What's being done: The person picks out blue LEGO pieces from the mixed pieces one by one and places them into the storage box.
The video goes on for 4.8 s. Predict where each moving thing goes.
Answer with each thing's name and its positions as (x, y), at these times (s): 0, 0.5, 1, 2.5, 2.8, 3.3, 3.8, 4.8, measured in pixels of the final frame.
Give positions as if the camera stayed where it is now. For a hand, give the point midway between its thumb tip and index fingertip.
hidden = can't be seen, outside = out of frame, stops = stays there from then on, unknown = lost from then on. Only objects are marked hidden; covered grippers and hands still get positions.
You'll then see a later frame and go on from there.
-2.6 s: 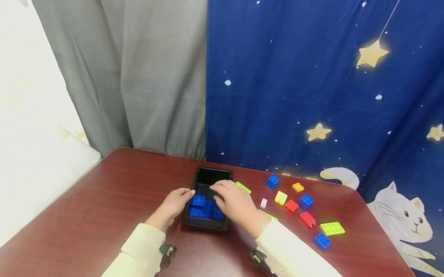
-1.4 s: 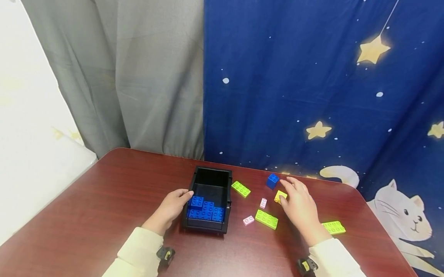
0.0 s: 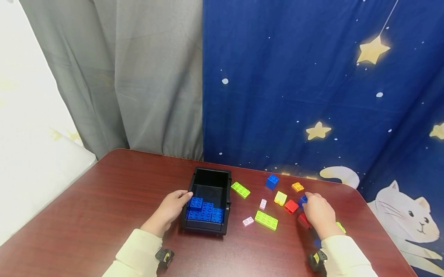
blue LEGO brick: (304, 202) (304, 202) (305, 199) (260, 186) (247, 188) (226, 188) (215, 188) (203, 189)
right hand: (303, 202) (303, 201) (303, 198) (258, 190) (244, 191) (223, 190) (210, 188) (196, 189)

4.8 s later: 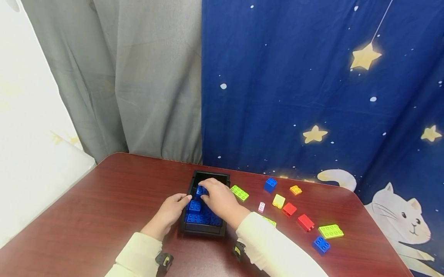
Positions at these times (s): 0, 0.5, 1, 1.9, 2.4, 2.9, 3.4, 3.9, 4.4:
right hand: (195, 191) (193, 191) (192, 193) (191, 195) (190, 196) (190, 195) (199, 189) (218, 183) (240, 178)

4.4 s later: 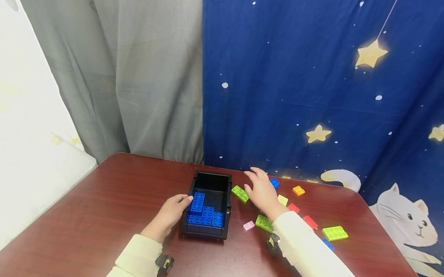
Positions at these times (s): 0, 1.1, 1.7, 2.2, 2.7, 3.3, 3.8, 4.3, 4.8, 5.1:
blue LEGO brick: (274, 184) hidden (270, 185) (270, 186) (270, 186) (270, 188) (268, 188) (266, 184) (260, 182) (254, 180)
right hand: (241, 179) (264, 182) (268, 184) (268, 184) (267, 183) (266, 184) (264, 185) (262, 180) (255, 179) (249, 179)

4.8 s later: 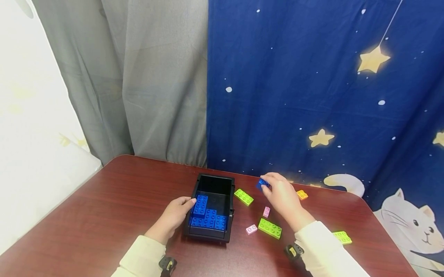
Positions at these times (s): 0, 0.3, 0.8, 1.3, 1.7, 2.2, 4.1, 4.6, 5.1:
blue LEGO brick: (263, 185) (257, 183) (233, 186) (223, 190) (219, 194) (215, 199) (209, 201) stops
right hand: (258, 182) (252, 182) (229, 186) (218, 190) (212, 193) (208, 197) (204, 201) (204, 201) (202, 198)

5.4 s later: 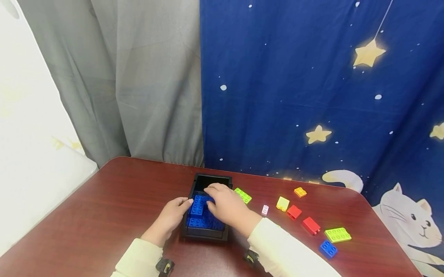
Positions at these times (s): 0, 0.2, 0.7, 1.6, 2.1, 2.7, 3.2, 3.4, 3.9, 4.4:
blue LEGO brick: (328, 249) (328, 249) (328, 249) (328, 249) (328, 249) (328, 249) (323, 246) (324, 246) (324, 249) (310, 241)
right hand: (202, 197) (206, 197) (223, 203) (270, 214) (296, 233) (311, 246) (316, 250) (318, 251) (319, 253) (305, 244)

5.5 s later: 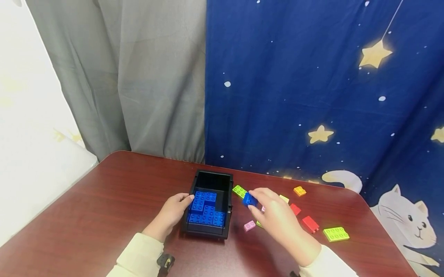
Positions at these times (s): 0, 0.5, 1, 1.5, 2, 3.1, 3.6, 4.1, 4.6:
blue LEGO brick: (250, 199) (225, 194) (220, 195) (217, 199) hidden hidden hidden hidden hidden
right hand: (246, 202) (221, 194) (214, 195) (214, 199) (214, 201) stops

